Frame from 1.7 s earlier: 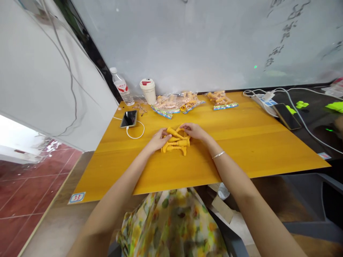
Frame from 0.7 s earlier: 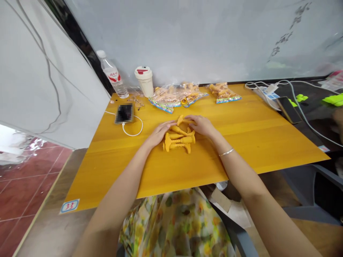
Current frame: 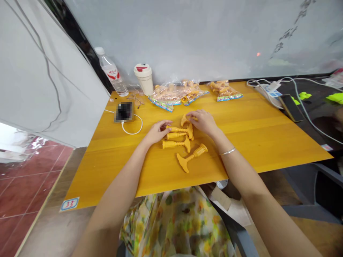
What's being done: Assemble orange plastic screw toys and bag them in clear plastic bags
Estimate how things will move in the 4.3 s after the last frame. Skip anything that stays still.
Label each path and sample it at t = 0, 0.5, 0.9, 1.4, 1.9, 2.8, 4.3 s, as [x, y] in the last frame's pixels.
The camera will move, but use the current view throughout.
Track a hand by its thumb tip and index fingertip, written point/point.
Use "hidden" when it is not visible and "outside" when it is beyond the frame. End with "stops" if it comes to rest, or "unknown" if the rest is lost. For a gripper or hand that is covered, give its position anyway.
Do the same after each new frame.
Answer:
orange T-handle screw toy: [187, 119] [193, 103] [193, 102] [196, 104] [181, 120] [177, 123] [179, 124]
orange T-handle screw toy: [185, 130] [178, 124] [178, 123] [176, 121] [173, 120] [177, 119] [179, 119]
orange T-handle screw toy: [185, 134] [185, 134] [185, 134] [185, 134] [185, 134] [186, 135] [177, 135]
orange T-handle screw toy: [187, 160] [187, 160] [187, 160] [187, 160] [187, 160] [187, 160] [186, 142]
orange plastic screw sleeve: [173, 128] [168, 124] [167, 123] [165, 122] [164, 121] [165, 119] [167, 118]
orange plastic screw sleeve: hidden [201, 110] [195, 112] [187, 114] [171, 127] [167, 124] [168, 125]
left hand: [172, 129]/[173, 124] [165, 124]/[165, 118] [164, 124]/[164, 119] [162, 124]/[163, 118] [159, 118]/[160, 117] [167, 125]/[161, 116] [165, 127]/[168, 123]
right hand: [190, 118]/[187, 116] [195, 111]/[193, 104] [191, 109]/[190, 106] [190, 106]/[192, 100] [179, 124]/[179, 117] [188, 136]/[183, 127] [189, 141]/[181, 136]

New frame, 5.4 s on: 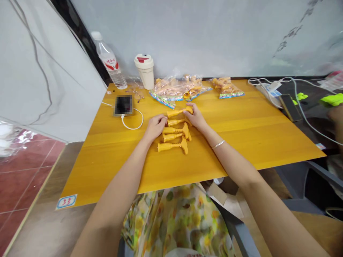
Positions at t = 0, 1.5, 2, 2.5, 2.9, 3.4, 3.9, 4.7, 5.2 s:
orange T-handle screw toy: [184, 111] hidden [179, 112] [178, 114] [178, 114] [181, 113] [184, 111] [177, 121] [203, 105]
orange plastic screw sleeve: [172, 114] hidden [169, 114] [168, 116] [167, 116] [167, 111] [169, 112] [161, 120] [153, 115]
orange plastic screw sleeve: [171, 123] [166, 124] [168, 124] [170, 124] [165, 126] stops
right hand: [183, 111]/[184, 104] [185, 128]/[185, 114] [183, 113]/[185, 106] [183, 115]/[183, 107] [183, 113]/[184, 107] [185, 113]/[182, 111] [187, 110]/[187, 112] [179, 126]/[177, 124] [204, 108]/[200, 106]

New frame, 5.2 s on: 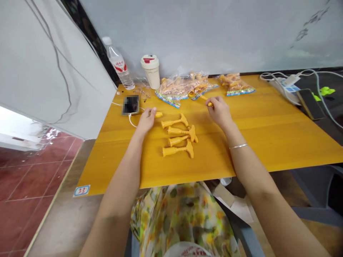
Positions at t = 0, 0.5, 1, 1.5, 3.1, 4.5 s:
orange T-handle screw toy: [180, 121] [180, 121] [180, 121] [181, 120] [221, 101] [217, 106]
orange T-handle screw toy: [209, 103] [208, 108] [211, 111] [211, 111] [218, 113] [218, 113]
orange T-handle screw toy: [188, 132] [188, 132] [188, 132] [188, 132] [188, 132] [186, 118]
orange plastic screw sleeve: [167, 124] [167, 124] [167, 124] [169, 124] [161, 120] hidden
orange plastic screw sleeve: [174, 131] [174, 131] [174, 131] [174, 131] [174, 131] [173, 119]
left hand: [155, 107]/[154, 114] [156, 117]/[155, 114] [155, 120]/[159, 111] [169, 124]/[169, 119] [161, 121]/[161, 117] [170, 116]/[172, 117]
right hand: [210, 106]/[205, 105] [211, 115]/[209, 113] [217, 116]/[213, 115] [218, 114]/[214, 113] [222, 100]/[222, 95] [187, 120]/[187, 116]

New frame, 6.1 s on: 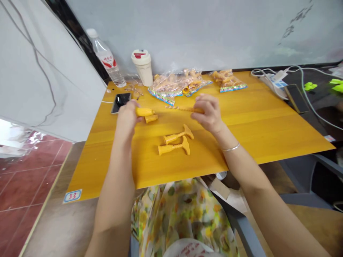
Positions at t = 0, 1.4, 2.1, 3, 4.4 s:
orange T-handle screw toy: [190, 109] [202, 115] hidden [206, 116] [206, 116]
orange T-handle screw toy: [181, 146] [181, 146] [181, 146] [181, 146] [181, 134]
orange T-handle screw toy: [184, 133] [184, 133] [181, 113] [204, 99] [209, 106]
orange plastic screw sleeve: [165, 149] [165, 149] [165, 149] [165, 149] [166, 137]
orange plastic screw sleeve: [170, 138] [171, 138] [162, 115] [139, 105] [151, 116]
right hand: [187, 113]/[186, 115] [201, 106]/[201, 106] [184, 114]/[178, 112] [207, 90]/[204, 97] [178, 139]/[176, 137]

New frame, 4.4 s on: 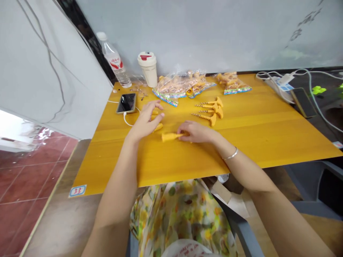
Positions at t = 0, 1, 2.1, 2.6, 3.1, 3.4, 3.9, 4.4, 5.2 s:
orange T-handle screw toy: [183, 135] [185, 118] [209, 134] [209, 134] [209, 134] [206, 129] [206, 112] [191, 116] [187, 125]
orange plastic screw sleeve: [158, 127] [158, 127] [158, 127] [158, 127] [158, 127] [157, 137] [153, 117] [162, 113] [169, 124]
orange plastic screw sleeve: [168, 137] [148, 113] [152, 109] stops
left hand: [163, 117]/[165, 112] [146, 101]/[144, 111] [162, 138]/[161, 129] [145, 129]/[142, 117] [143, 128]/[142, 115] [159, 133]/[157, 126] [161, 116]/[155, 111] [155, 109]/[157, 114] [170, 118]/[167, 122]
right hand: [180, 139]/[178, 138] [190, 122]/[186, 124] unknown

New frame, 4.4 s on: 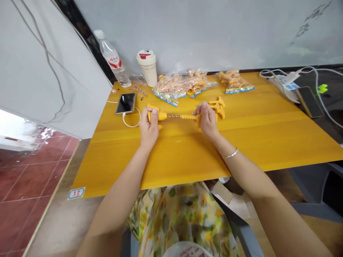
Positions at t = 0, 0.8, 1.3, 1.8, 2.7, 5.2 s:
orange T-handle screw toy: [211, 120] [211, 120] [211, 120] [211, 120] [211, 120] [186, 111]
orange T-handle screw toy: [192, 117] [188, 127] [188, 128] [186, 119] [186, 121] [182, 137]
orange plastic screw sleeve: [161, 116] [170, 126] [171, 126] [168, 119] [169, 121] [167, 138]
left hand: [154, 110]/[157, 114] [170, 120]/[167, 123] [168, 118]/[167, 125] unknown
right hand: [205, 102]/[198, 113] [192, 106]/[188, 118] [196, 113]/[192, 123] [195, 107]/[184, 113] [185, 111]/[187, 127] [187, 114]/[182, 109]

